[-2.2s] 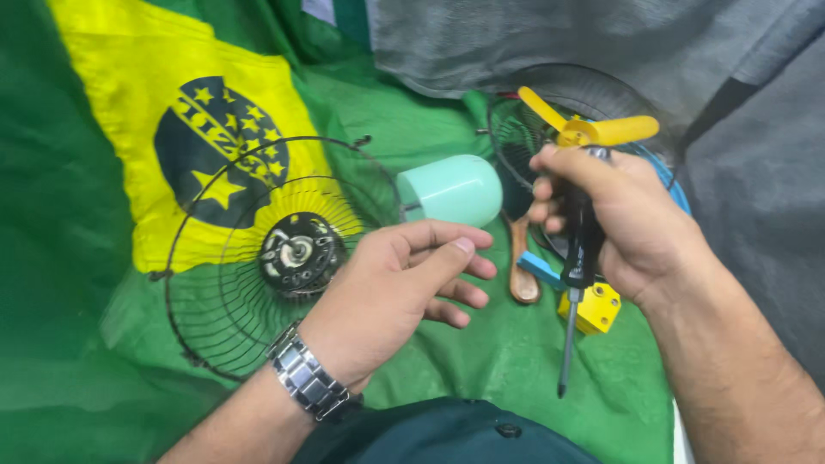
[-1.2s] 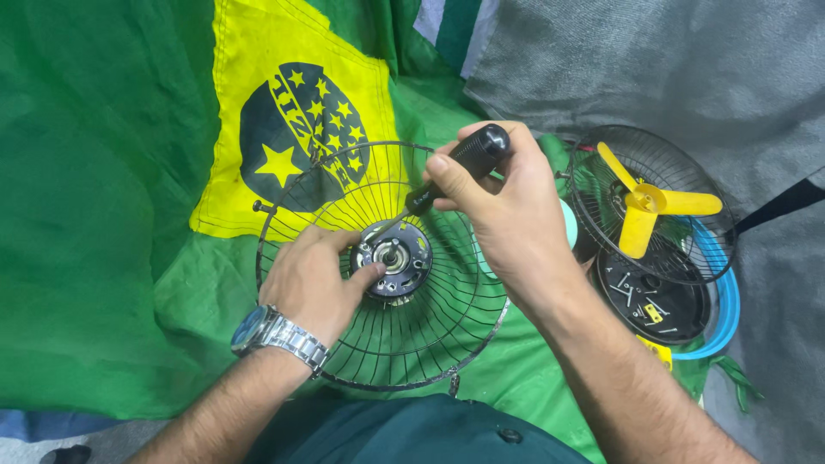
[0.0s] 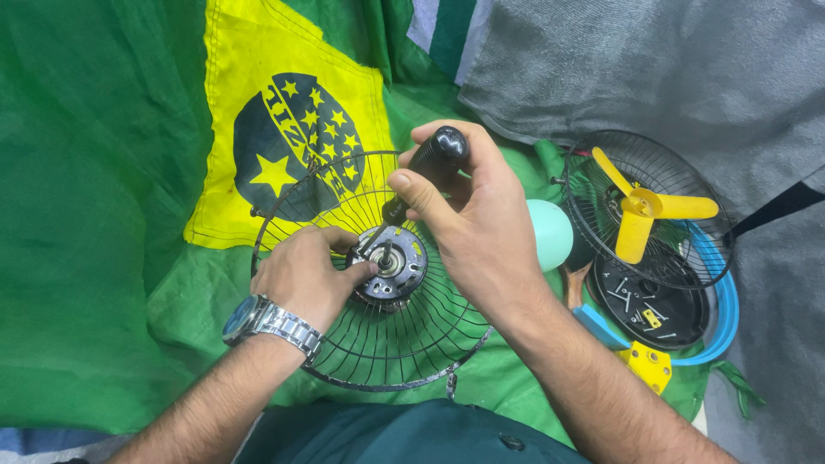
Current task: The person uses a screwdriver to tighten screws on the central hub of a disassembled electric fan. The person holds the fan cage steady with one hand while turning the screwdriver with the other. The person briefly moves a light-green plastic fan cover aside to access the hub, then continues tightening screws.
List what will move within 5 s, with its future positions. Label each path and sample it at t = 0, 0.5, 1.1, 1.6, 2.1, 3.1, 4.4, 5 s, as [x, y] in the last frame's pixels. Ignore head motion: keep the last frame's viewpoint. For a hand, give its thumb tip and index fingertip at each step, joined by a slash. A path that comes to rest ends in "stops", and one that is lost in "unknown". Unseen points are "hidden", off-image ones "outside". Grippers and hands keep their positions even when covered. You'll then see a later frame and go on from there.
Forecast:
black-handled screwdriver: [404, 200] [399, 202] [403, 200] [385, 196] [367, 190] [368, 193] [389, 181] [388, 181]
left hand: [373, 270]/[354, 247] [367, 266]/[357, 252] [367, 263]/[354, 249] [365, 265]/[354, 254] [363, 259]/[356, 251] stops
right hand: [396, 179]/[416, 141] [391, 185]/[410, 145] [398, 181]/[416, 139] [366, 198]/[382, 126] [339, 174]/[343, 99] [337, 171]/[335, 106] [392, 149]/[406, 84] [392, 139]/[400, 78]

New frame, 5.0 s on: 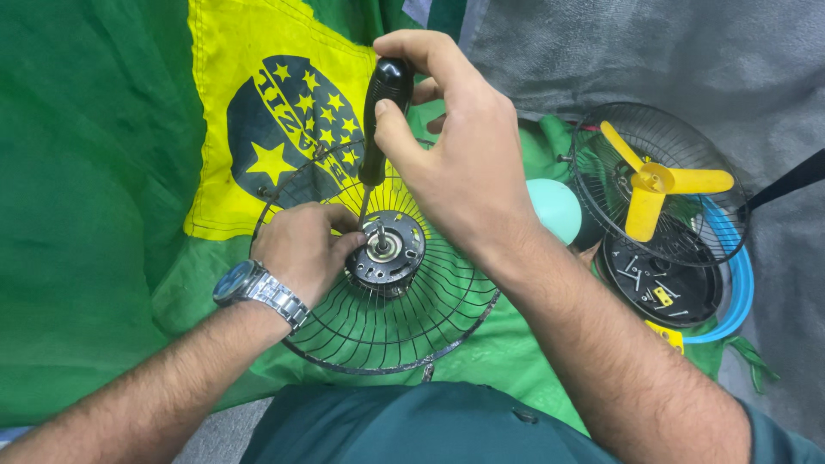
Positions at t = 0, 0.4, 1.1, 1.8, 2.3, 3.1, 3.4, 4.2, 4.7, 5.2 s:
right hand: [378, 107]/[382, 39] [369, 114]/[383, 43] [369, 118]/[368, 37] [362, 127]/[343, 63] [376, 135]/[373, 48] [377, 137]/[375, 48] [343, 142]/[356, 80] [346, 129]/[358, 74] [346, 137]/[351, 79] [349, 146]/[361, 86]

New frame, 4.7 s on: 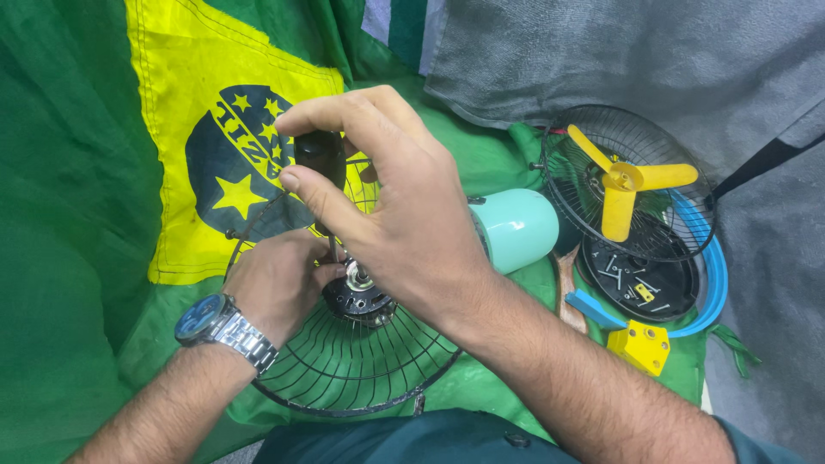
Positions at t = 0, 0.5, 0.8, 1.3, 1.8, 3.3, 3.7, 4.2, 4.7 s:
right hand: [292, 183]/[290, 126] [296, 191]/[302, 132] [303, 177]/[301, 119] [310, 176]/[299, 116] [306, 176]/[300, 126] [309, 179]/[297, 137] [300, 175]/[296, 115] [309, 191]/[298, 129] [311, 196]/[316, 134]

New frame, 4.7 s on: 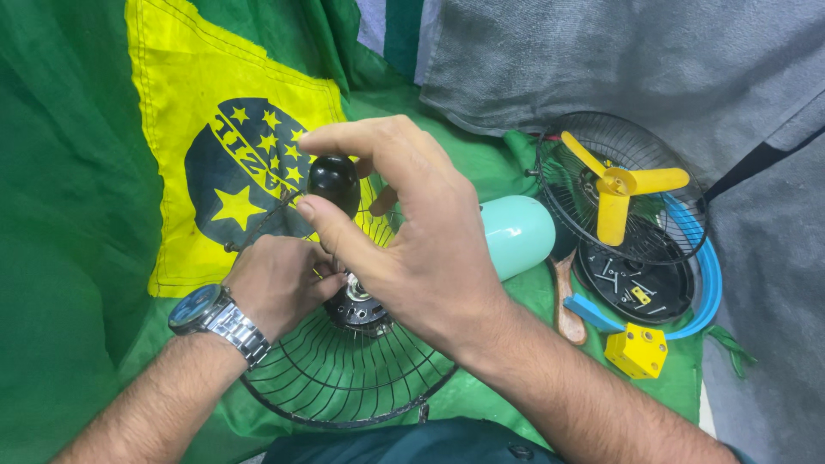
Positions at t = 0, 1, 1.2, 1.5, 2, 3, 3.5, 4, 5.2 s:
right hand: [311, 210]/[316, 150] [319, 205]/[310, 133] [309, 210]/[305, 147] [321, 204]/[310, 133] [327, 202]/[327, 124] [315, 197]/[318, 138] [312, 199]/[313, 131] [316, 211]/[312, 141] [326, 195]/[322, 126]

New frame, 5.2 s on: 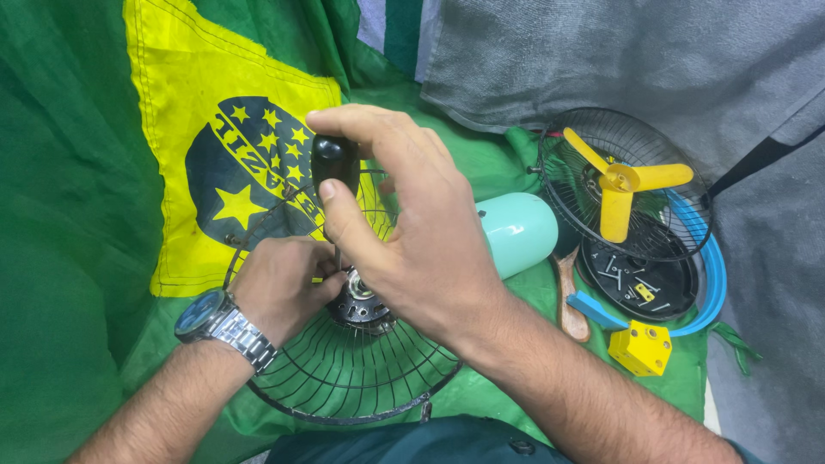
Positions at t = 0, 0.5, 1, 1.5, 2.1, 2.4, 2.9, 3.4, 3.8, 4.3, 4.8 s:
right hand: [327, 193]/[323, 124] [334, 197]/[321, 127] [311, 199]/[302, 128] [338, 197]/[315, 145] [330, 203]/[329, 129] [313, 213]/[320, 142] [339, 196]/[327, 114] [308, 205]/[316, 144] [332, 198]/[322, 122] [315, 202]/[308, 138] [314, 216]/[317, 140]

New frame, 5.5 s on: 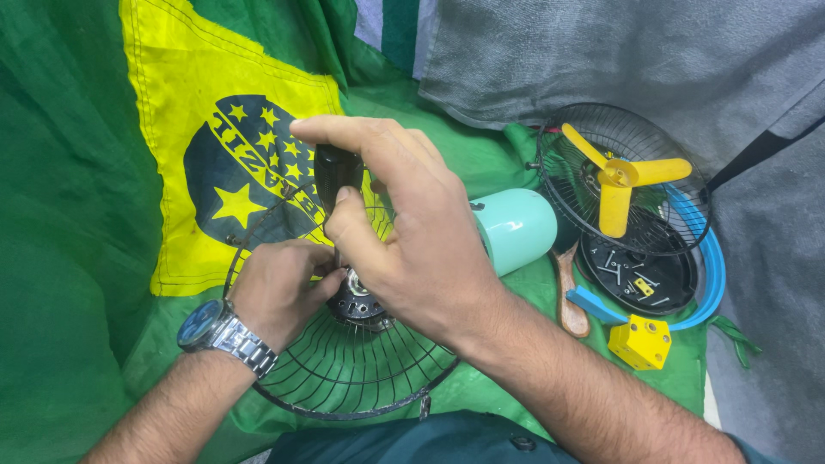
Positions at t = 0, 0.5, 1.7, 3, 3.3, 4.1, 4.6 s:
right hand: [339, 198]/[310, 131] [328, 202]/[327, 118] [302, 205]/[307, 137] [305, 203]/[314, 139] [321, 198]/[317, 127] [337, 194]/[311, 120] [332, 194]/[326, 120]

